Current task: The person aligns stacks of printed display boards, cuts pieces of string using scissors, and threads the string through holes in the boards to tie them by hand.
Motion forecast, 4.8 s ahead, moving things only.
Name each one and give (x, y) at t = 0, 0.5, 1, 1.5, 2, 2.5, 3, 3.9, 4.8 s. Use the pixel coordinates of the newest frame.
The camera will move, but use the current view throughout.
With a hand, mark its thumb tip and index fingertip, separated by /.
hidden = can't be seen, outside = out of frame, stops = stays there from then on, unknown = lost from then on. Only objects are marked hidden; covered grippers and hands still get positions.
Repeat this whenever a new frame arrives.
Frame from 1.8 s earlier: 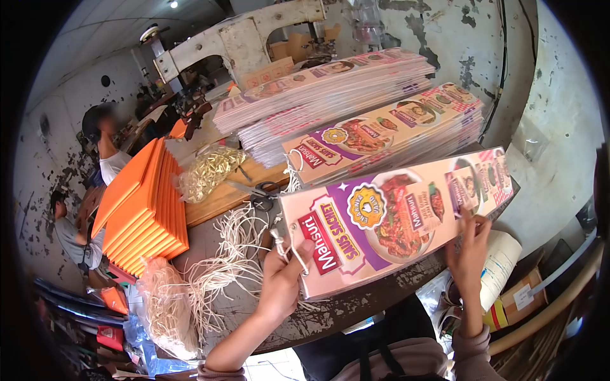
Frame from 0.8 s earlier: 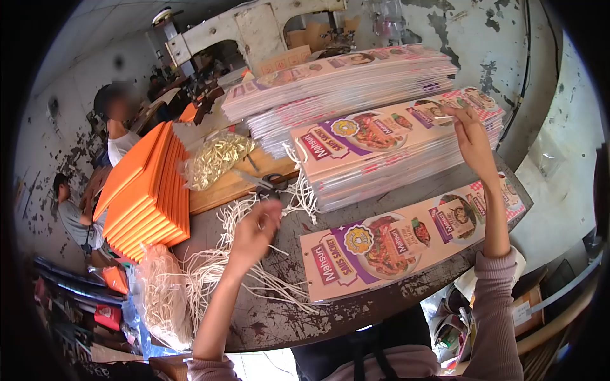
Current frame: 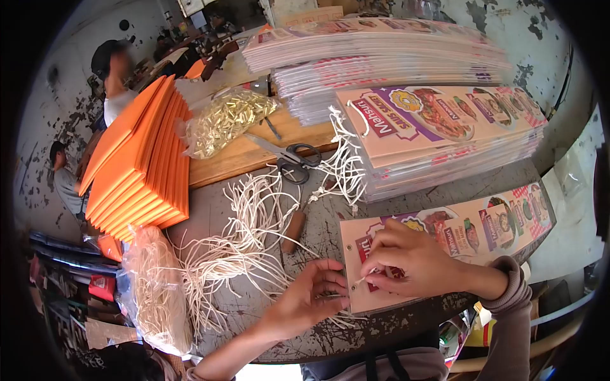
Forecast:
piece of white string: (361, 280) (437, 249) (437, 248) (440, 250) (373, 296) (331, 283) (377, 314) (366, 309) (366, 309)
left hand: (347, 305)/(341, 267) (340, 292)/(354, 279) (344, 294)/(357, 287) (346, 294)/(356, 287) (339, 291)/(344, 291) (286, 257)/(291, 259) (355, 287)/(351, 271) (350, 289)/(347, 278) (341, 272)/(349, 268)
right hand: (372, 280)/(366, 275) (377, 297)/(368, 286) (377, 296)/(364, 286) (371, 301)/(365, 282) (366, 326)/(379, 287) (401, 314)/(404, 309) (406, 325)/(411, 313) (379, 288)/(359, 271) (369, 286)/(358, 268)

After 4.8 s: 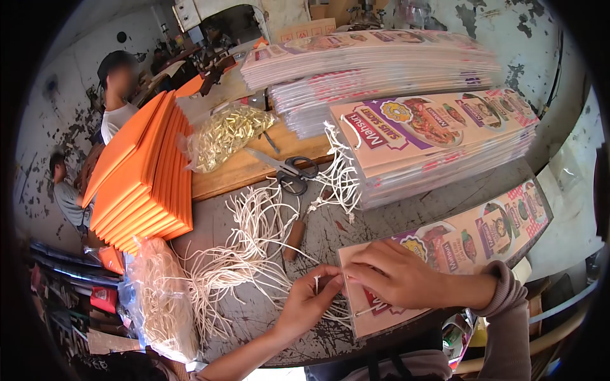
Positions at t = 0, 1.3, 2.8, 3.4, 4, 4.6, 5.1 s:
piece of white string: (365, 311) (335, 285) (343, 296) (335, 287) (334, 272) (330, 275) (334, 278)
left hand: (339, 277)/(347, 273) (322, 276)/(342, 248) (340, 289)/(351, 266) (328, 286)/(335, 291) (330, 286)/(330, 277) (329, 282)/(329, 265) (327, 280)/(320, 263)
right hand: (367, 288)/(355, 271) (338, 291)/(340, 276) (357, 304)/(357, 300) (346, 294)/(347, 287) (341, 276)/(343, 266) (342, 283)/(343, 273) (342, 286)/(341, 276)

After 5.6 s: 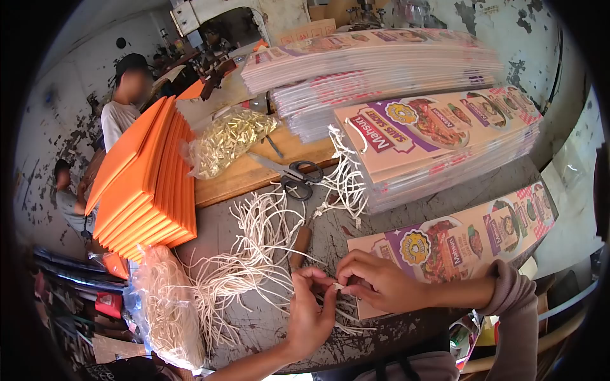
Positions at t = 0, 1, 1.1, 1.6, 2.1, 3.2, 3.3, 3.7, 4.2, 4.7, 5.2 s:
printed Mahsuri display board: (457, 245) (457, 245) (457, 245) (457, 245) (457, 245) (457, 245) (457, 245) (457, 245) (470, 251) (508, 143) (452, 124)
piece of white string: (338, 287) (340, 284) (337, 283) (338, 278) (343, 285) (330, 299) (329, 301) (331, 278) (321, 282) (412, 138) (329, 152)
left hand: (332, 290)/(321, 274) (333, 286)/(336, 281) (330, 283)/(331, 280) (329, 282)/(324, 275) (343, 290)/(342, 281) (335, 302)/(333, 295) (335, 302)/(331, 297) (326, 291)/(320, 289) (304, 307)/(304, 284) (364, 320)/(364, 288) (358, 316)/(363, 281)
right hand: (345, 295)/(346, 285) (346, 294)/(349, 280) (347, 292)/(348, 276) (349, 284)/(350, 271) (348, 285)/(350, 275) (344, 300)/(346, 287) (343, 299)/(348, 287) (348, 298)/(346, 273) (475, 277)/(474, 248) (540, 196)/(542, 153) (444, 155)/(437, 122)

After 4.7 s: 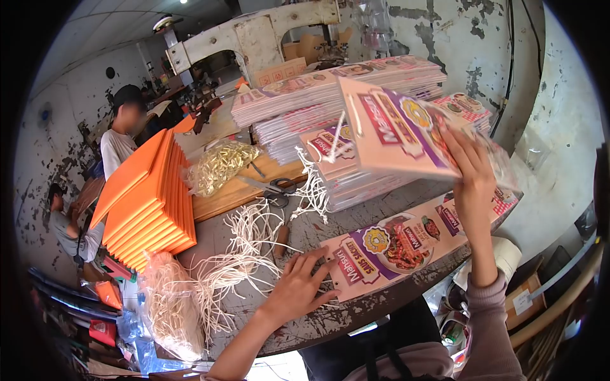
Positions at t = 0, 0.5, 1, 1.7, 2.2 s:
printed Mahsuri display board: (434, 136) (389, 133) stops
piece of white string: (335, 141) (297, 165) stops
piece of white string: hidden hidden (313, 279) (304, 261) (453, 179)
left hand: (337, 293)/(333, 264) (332, 289)/(332, 259) (309, 283)/(307, 275) (289, 272)/(285, 266) (307, 288)/(301, 251)
right hand: (459, 165)/(446, 132) (382, 156)/(374, 133) (329, 281)/(333, 267) (334, 252)/(339, 259) (485, 116)/(485, 137)

